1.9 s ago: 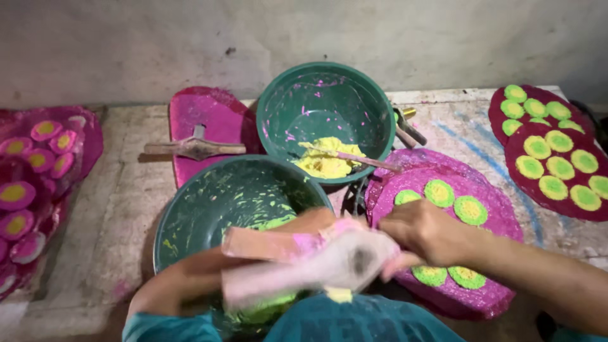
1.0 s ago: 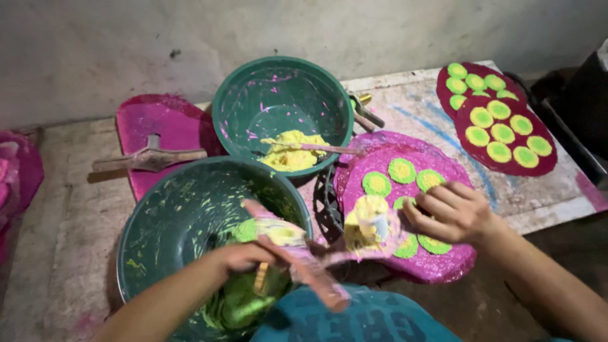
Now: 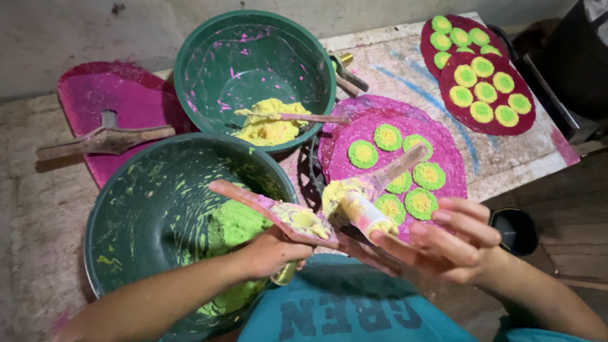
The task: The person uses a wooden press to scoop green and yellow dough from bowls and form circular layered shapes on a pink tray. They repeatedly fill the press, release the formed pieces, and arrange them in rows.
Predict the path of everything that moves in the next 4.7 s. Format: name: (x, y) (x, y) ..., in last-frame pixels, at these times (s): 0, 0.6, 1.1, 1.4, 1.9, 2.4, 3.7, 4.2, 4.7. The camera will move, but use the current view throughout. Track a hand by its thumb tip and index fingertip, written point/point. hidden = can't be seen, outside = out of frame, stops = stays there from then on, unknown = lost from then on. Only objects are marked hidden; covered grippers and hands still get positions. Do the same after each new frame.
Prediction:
wooden dough press with brass nozzle: (321, 219) (319, 217) (318, 217) (319, 218) (319, 190) (339, 210) (441, 191) (396, 223) (457, 73)
left hand: (309, 253)/(324, 245) (306, 252)/(320, 245) (305, 252)/(322, 241) (304, 251)/(316, 243) (325, 219)/(300, 155) (326, 211)/(324, 167) (416, 228)/(421, 215) (417, 238)/(413, 224) (383, 160)/(376, 141)
right hand: (375, 237)/(408, 255) (389, 226)/(427, 245) (378, 237)/(430, 257) (366, 239)/(413, 258) (478, 215)/(501, 191) (427, 203)/(435, 185) (534, 161)/(481, 124) (439, 239)/(438, 212) (471, 107)/(454, 121)

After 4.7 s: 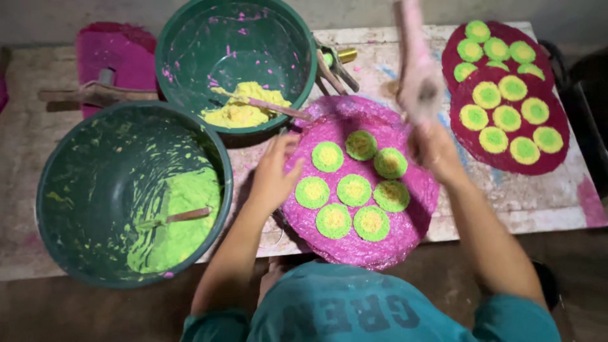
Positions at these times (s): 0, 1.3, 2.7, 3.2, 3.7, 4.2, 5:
wooden dough press with brass nozzle: (420, 85) (408, 93) (414, 83) (423, 68) (461, 119) (283, 303) (199, 209)
pink mat with green-rimmed dough rounds: (356, 188) (341, 181) (510, 172) stops
white plastic ring: hidden hidden hidden hidden (288, 206) (346, 177) (346, 177)
left hand: (302, 163)/(296, 142) (297, 188)/(298, 169) (359, 162)/(361, 143) (277, 241)/(270, 226) (288, 232)/(286, 227) (294, 292)/(318, 256) (200, 236)/(217, 232)
right hand: (425, 126)/(410, 139) (413, 161)/(420, 150) (428, 98)/(433, 89) (427, 87)/(432, 93) (462, 152)/(453, 155) (338, 286)/(333, 242) (231, 163)/(207, 158)

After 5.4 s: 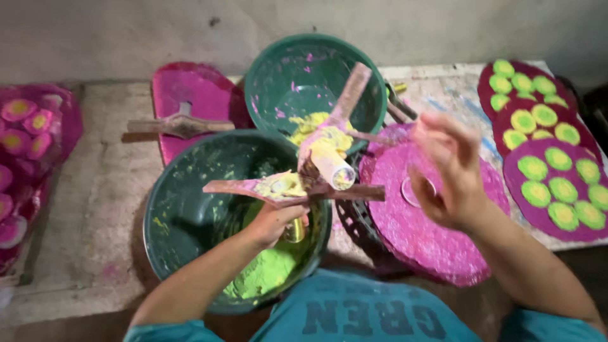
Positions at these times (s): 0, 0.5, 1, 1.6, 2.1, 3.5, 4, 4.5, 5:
wooden dough press with brass nozzle: (304, 179) (265, 144) (274, 144) (254, 101) (277, 96) (247, 88) (255, 86) (258, 82) (286, 105)
long wooden spatula with yellow dough: (366, 137) (329, 116) (348, 94) (344, 150) (321, 155) (334, 115) (323, 127) (319, 131) (408, 121)
left hand: (306, 211)/(312, 198) (259, 180)/(271, 168) (269, 178)/(283, 168) (275, 112)/(255, 88) (293, 110)/(266, 76) (266, 102)/(259, 92) (272, 98)/(268, 91) (276, 94)/(270, 91) (300, 122)/(282, 109)
right hand: (414, 169)/(406, 144) (356, 127)/(354, 118) (397, 105)/(377, 83) (368, 159)/(355, 143) (344, 166)/(331, 147) (348, 115)/(344, 115) (331, 137)/(320, 130) (324, 136)/(310, 132) (423, 145)/(411, 137)

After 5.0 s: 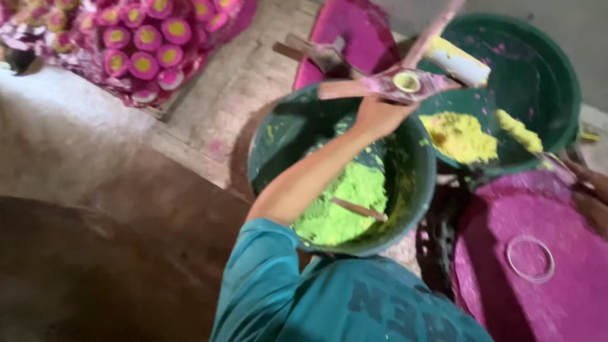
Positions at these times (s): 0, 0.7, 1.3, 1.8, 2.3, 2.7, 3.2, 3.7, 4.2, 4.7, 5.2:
wooden dough press with brass nozzle: (410, 76) (390, 102) (412, 96) (494, 182) (559, 268) outside (564, 260) (545, 255) (537, 238) (531, 189) (530, 166)
long wooden spatula with yellow dough: (546, 159) (484, 145) (460, 157) (604, 236) outside outside outside outside outside (565, 246) (544, 231)
left hand: (416, 101)/(404, 78) (409, 119)/(407, 122) (430, 110)/(422, 98) (542, 194)/(549, 160) (585, 295)/(589, 254) outside outside (566, 273)/(603, 243) (555, 267)/(581, 240) (548, 210)/(529, 149) (539, 181)/(517, 121)
right hand: (548, 194)/(539, 177) (502, 153)/(491, 146) (471, 167)/(466, 156) outside outside outside outside outside outside (585, 291)/(602, 257) (556, 260)/(561, 232)

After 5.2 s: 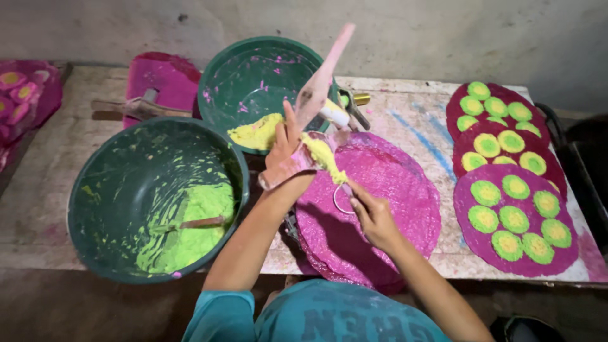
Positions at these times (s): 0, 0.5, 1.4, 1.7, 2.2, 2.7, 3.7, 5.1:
wooden dough press with brass nozzle: (306, 138) (205, 130) (351, 270) (404, 224) (473, 199) (376, 231) (344, 215) (441, 198)
white plastic ring: (349, 199) (349, 199) (349, 199) (349, 201) (350, 205) hidden hidden (345, 229)
long wooden spatula with yellow dough: (344, 182) (287, 125) (313, 111) stops
left hand: (317, 147)/(281, 109) (231, 158)/(230, 151) (349, 290)/(354, 271) (367, 250)/(379, 235) (336, 196)/(334, 189) (308, 170)/(352, 152) (279, 180)/(290, 183) (350, 253)/(334, 202)
right hand: (352, 199)/(347, 177) (306, 120)/(304, 92) (393, 288)/(391, 260) (446, 262)/(427, 214) (475, 264)/(442, 231) (431, 246)/(399, 267) (376, 218)/(392, 250) (483, 218)/(441, 218)

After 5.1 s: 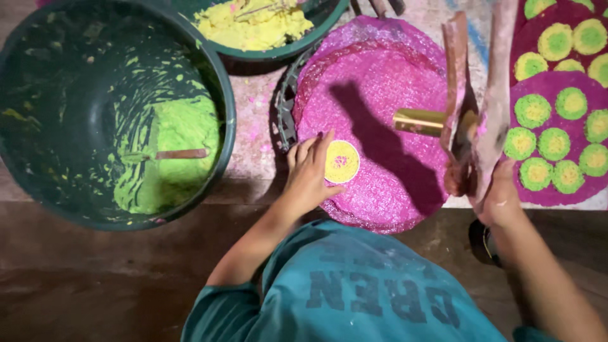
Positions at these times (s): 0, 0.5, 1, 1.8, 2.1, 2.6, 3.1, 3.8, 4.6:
wooden dough press with brass nozzle: (465, 128) (469, 128) (359, 103) (335, 87) (330, 100) (355, 71) (452, 67) (463, 116) (468, 109)
white plastic ring: (339, 161) (332, 117) (330, 118) stops
left hand: (344, 188)/(327, 130) (342, 146)/(319, 83) (283, 36)/(303, 39) (262, 35)/(272, 51) (263, 48)/(270, 64) (307, 49)/(319, 35) (388, 156)/(383, 92) (468, 222)/(519, 222) (481, 213)/(491, 213)
right hand: (516, 161)/(459, 152) (511, 167)/(449, 170) (399, 105)/(393, 145) (362, 94)/(372, 106) (359, 103)/(373, 128) (390, 82)/(397, 107) (478, 100)/(419, 154) (449, 159)/(433, 209) (480, 152)/(439, 199)

